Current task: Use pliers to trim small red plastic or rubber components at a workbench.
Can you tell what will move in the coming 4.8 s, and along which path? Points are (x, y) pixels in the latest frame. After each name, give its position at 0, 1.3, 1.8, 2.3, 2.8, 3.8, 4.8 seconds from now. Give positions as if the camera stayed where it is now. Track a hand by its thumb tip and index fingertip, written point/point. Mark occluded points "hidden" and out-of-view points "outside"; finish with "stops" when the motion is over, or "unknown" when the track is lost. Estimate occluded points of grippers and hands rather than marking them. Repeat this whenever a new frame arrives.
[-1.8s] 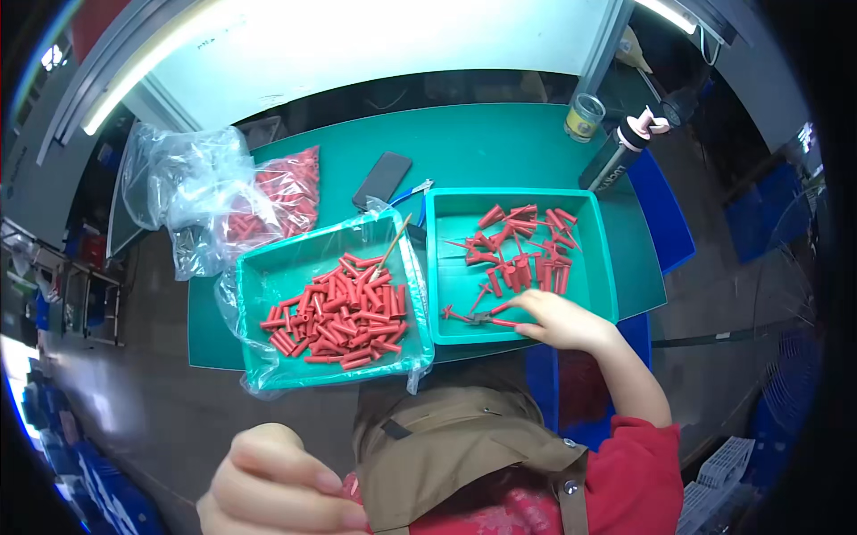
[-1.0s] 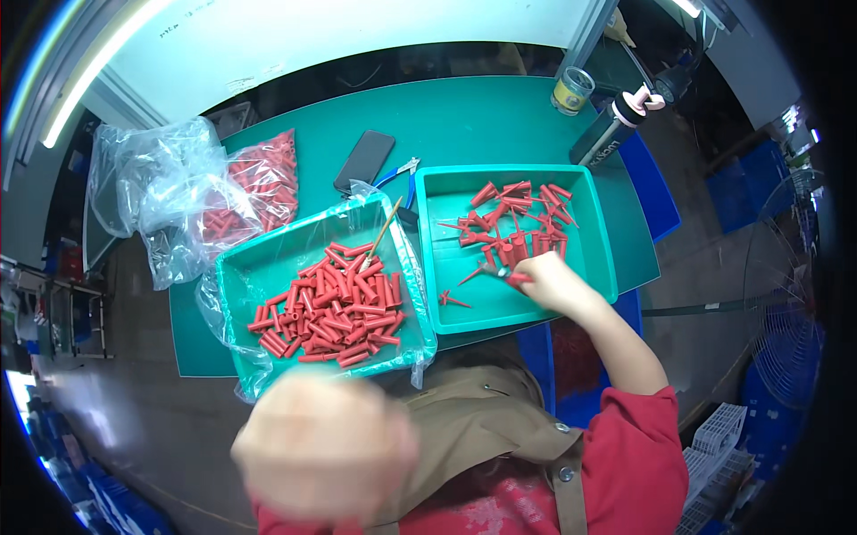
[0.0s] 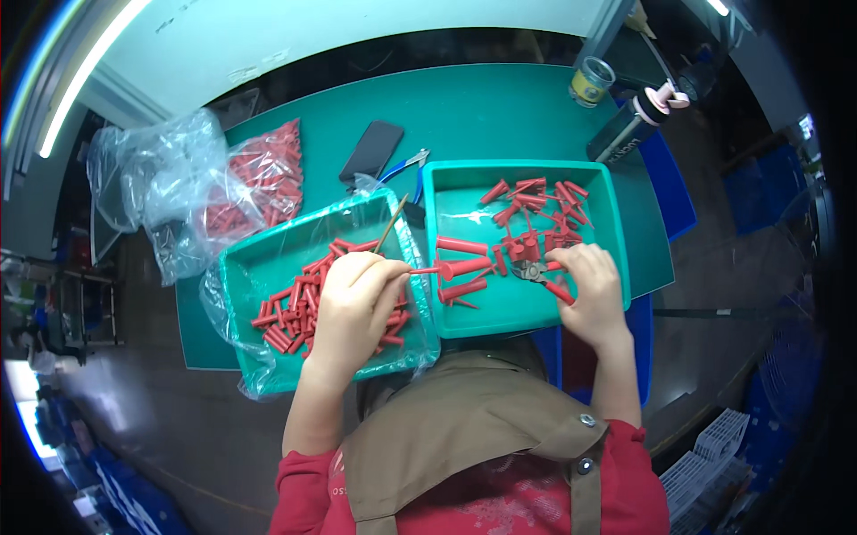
red-handled cutting pliers: (544, 273) (481, 304) (478, 301) (462, 296) (446, 299) stops
red plastic sprue with molded tubes: (449, 269) (432, 309) (427, 304) (408, 302) (394, 307) stops
left hand: (400, 278)/(400, 268) (396, 322)/(395, 313) (393, 316)/(391, 308) (378, 312)/(377, 305) (361, 317)/(361, 311) (367, 319)/(357, 317) (368, 315)/(359, 313)
right hand: (564, 285)/(554, 257) (515, 293)/(476, 270) (508, 288)/(473, 267) (493, 280)/(458, 262) (471, 280)/(447, 272) (481, 275)/(438, 256) (472, 278)/(435, 263)

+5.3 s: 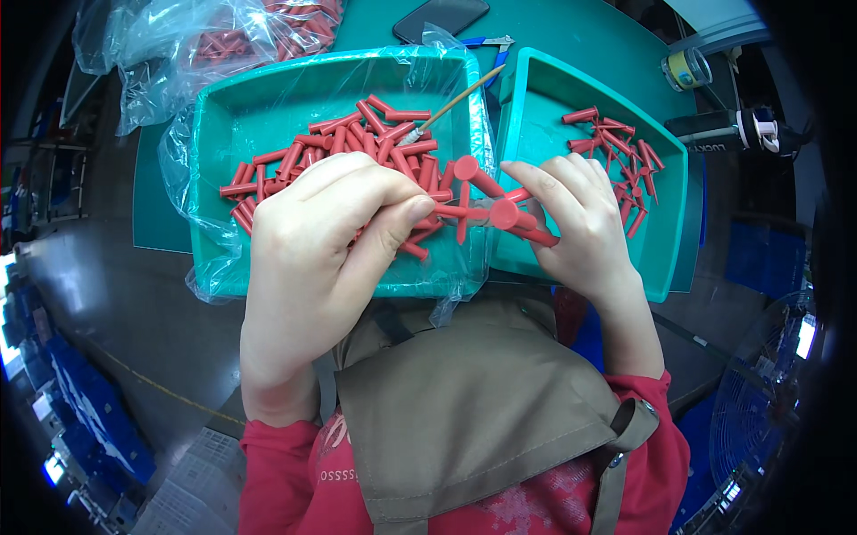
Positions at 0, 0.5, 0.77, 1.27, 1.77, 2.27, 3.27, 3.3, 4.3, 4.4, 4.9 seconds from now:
red-handled cutting pliers: (517, 219) (496, 221) (513, 210) (506, 205) (507, 206) (500, 210) (496, 203) (496, 203) (694, 260) (684, 262) (616, 238)
red plastic sprue with molded tubes: (466, 210) (460, 195) (440, 184) (458, 198) (461, 199) (451, 198) (449, 192) (449, 192) (526, 217) stops
red plastic sprue with molded tubes: hidden hidden hidden hidden hidden hidden hidden hidden (576, 176) (567, 179) (551, 173)
left hand: (421, 204)/(408, 200) (398, 188)/(381, 193) (386, 184)/(367, 185) (409, 197)/(393, 196) (417, 198)/(401, 196) (410, 192)/(396, 193) (410, 189)/(391, 196) (410, 189)/(391, 195) (563, 185)/(571, 164) (569, 163)/(582, 149) (504, 163)/(528, 150)
right hand: (540, 208)/(513, 168) (527, 219)/(508, 185) (547, 209)/(527, 170) (543, 209)/(519, 169) (542, 211)/(516, 169) (532, 207)/(511, 175) (534, 201)/(510, 162) (533, 202)/(509, 163) (670, 257)/(677, 241) (661, 261)/(670, 243) (626, 254)/(632, 227)

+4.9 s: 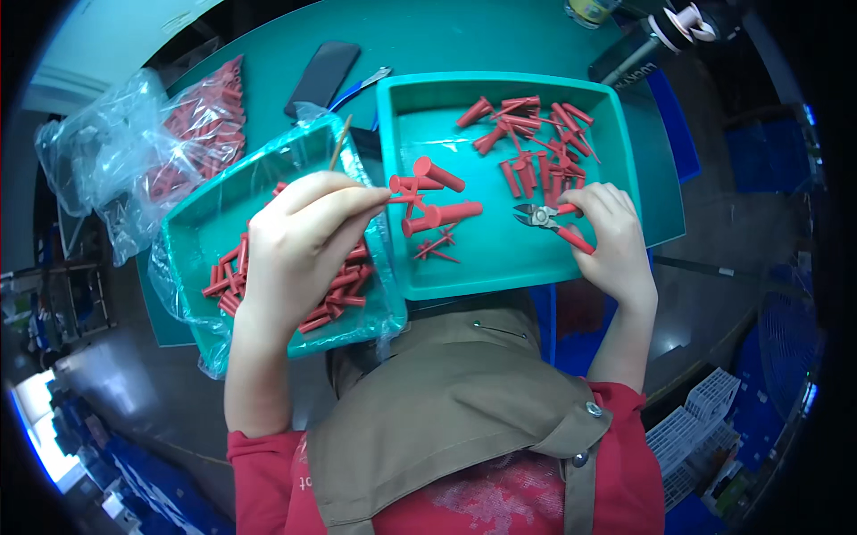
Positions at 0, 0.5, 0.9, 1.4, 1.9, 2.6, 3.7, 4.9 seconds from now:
red-handled cutting pliers: (556, 219) (480, 220) (475, 241) (475, 244) (470, 241) (425, 232) (409, 231) (404, 236)
red plastic sprue with molded tubes: (420, 199) (410, 230) (416, 229) (421, 238) (422, 234) (374, 234) (355, 234) (338, 229)
left hand: (373, 210)/(383, 192) (351, 257)/(350, 238) (354, 255)/(353, 237) (365, 259)/(364, 240) (366, 258)/(367, 240) (324, 261)/(321, 246) (314, 254)/(308, 246) (296, 246)/(288, 244)
right hand: (575, 231)/(567, 202) (509, 212)/(488, 189) (494, 241)/(476, 211) (494, 233)/(472, 205) (495, 227)/(470, 198) (459, 221)/(429, 201) (447, 224)/(408, 195) (440, 233)/(405, 207)

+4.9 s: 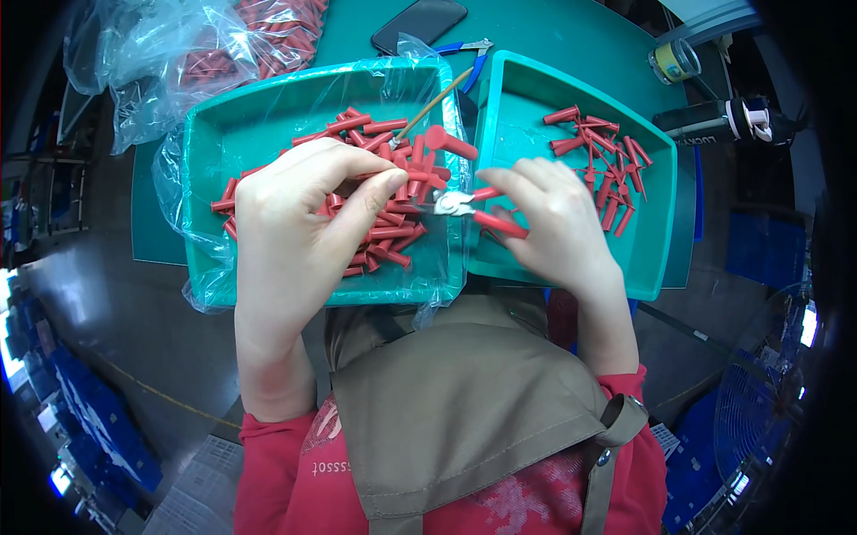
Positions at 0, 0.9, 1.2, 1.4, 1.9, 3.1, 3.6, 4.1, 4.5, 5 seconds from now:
red-handled cutting pliers: (474, 206) (477, 192) (477, 196) (467, 206) (485, 187) (549, 181) (660, 221) (630, 222) (538, 225) (516, 232)
red plastic sprue with molded tubes: (426, 175) (433, 176) (438, 177) (441, 172) (435, 176) (493, 204) (532, 208) (532, 208) hidden hidden
red plastic sprue with molded tubes: (568, 130) (568, 130) (568, 130) (568, 130) (568, 130) (568, 130) (582, 131) (542, 140) (492, 208) (489, 216)
left hand: (390, 176)/(380, 171) (404, 177)/(393, 170) (409, 177)/(397, 174) (407, 169)/(392, 169) (406, 169)/(384, 176) (456, 196)/(442, 195) (577, 123)/(572, 115) (529, 144)/(537, 135) (437, 213)/(444, 203) (442, 221)/(451, 210)
right hand: (508, 215)/(489, 178) (519, 197)/(501, 159) (515, 203)/(502, 174) (506, 212)/(491, 183) (514, 198)/(506, 161) (554, 199)/(552, 167) (633, 224)/(640, 201) (619, 231)/(624, 203) (559, 241)/(552, 204) (540, 246)/(531, 202)

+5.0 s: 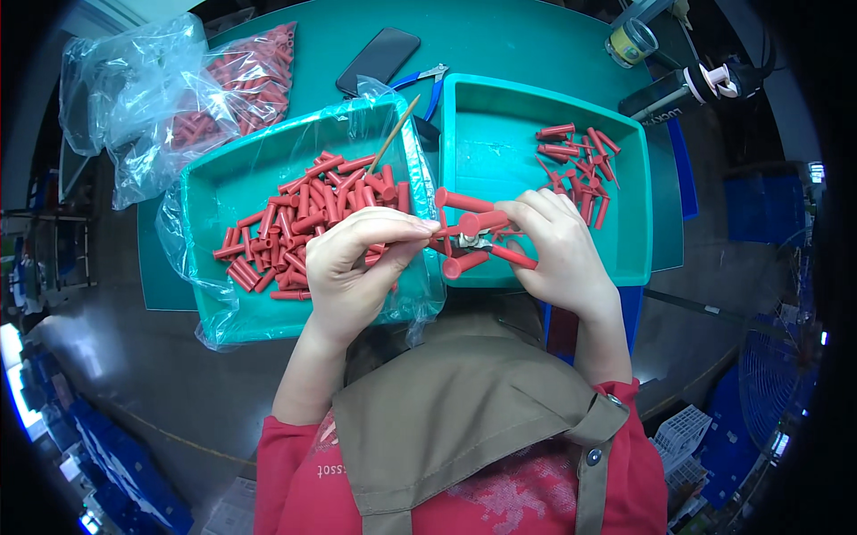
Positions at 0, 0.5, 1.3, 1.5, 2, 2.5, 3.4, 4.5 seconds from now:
red-handled cutting pliers: (493, 242) (476, 239) (463, 227) (465, 230) (457, 230) (461, 229) (456, 223) (448, 241)
red plastic sprue with molded tubes: (453, 231) (440, 223) (382, 201) (390, 200) (409, 216) stops
left hand: (415, 243)/(419, 232) (410, 238)/(407, 232) (359, 216)/(346, 203) (361, 217)/(353, 200) (388, 225)/(376, 207) (387, 224)/(382, 205) (383, 211)/(368, 195) (391, 215)/(372, 201)
right hand: (519, 252)/(501, 212) (505, 246)/(487, 213) (502, 230)/(477, 198) (500, 235)/(474, 202) (491, 233)/(466, 198) (497, 228)/(467, 196) (497, 226)/(468, 193) (485, 244)/(456, 217)

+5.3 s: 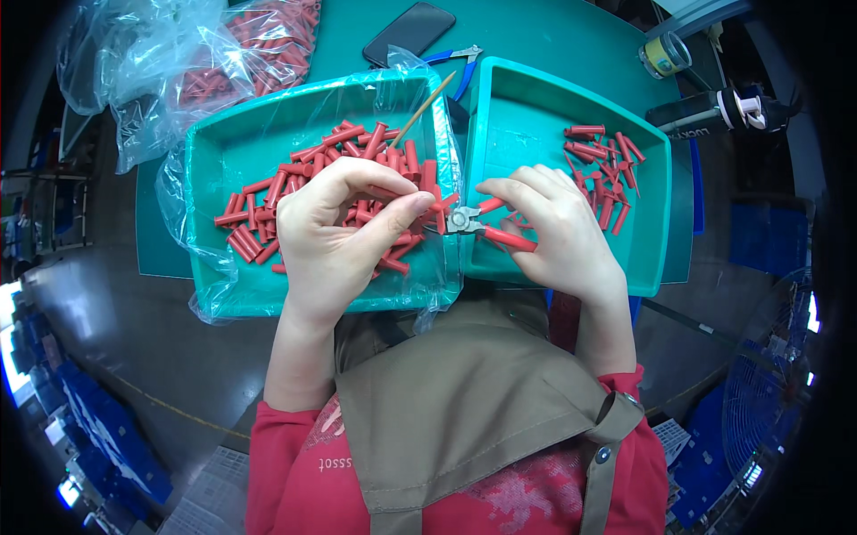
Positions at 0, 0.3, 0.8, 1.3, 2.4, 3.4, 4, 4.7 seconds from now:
red-handled cutting pliers: (481, 221) (479, 220) (536, 202) (680, 234) hidden hidden hidden hidden
red plastic sprue with molded tubes: (439, 207) (438, 208) (487, 220) (517, 221) hidden hidden hidden hidden
small red plastic tube: hidden hidden hidden hidden (472, 284) (419, 275) (441, 296) (442, 309)
left hand: (419, 201)/(405, 184) (417, 201)/(402, 184) (465, 222)/(459, 200) (342, 196)/(342, 167) (469, 294)/(471, 267) (425, 287)/(416, 259) (440, 321)/(426, 282) (422, 308)/(429, 295)
right hand: (514, 230)/(489, 191) (513, 227)/(489, 191) (545, 221)/(536, 184) (665, 233)/(684, 217) (487, 265)/(485, 281) (455, 289)/(441, 275) (461, 301)/(458, 287) (465, 315)/(467, 318)

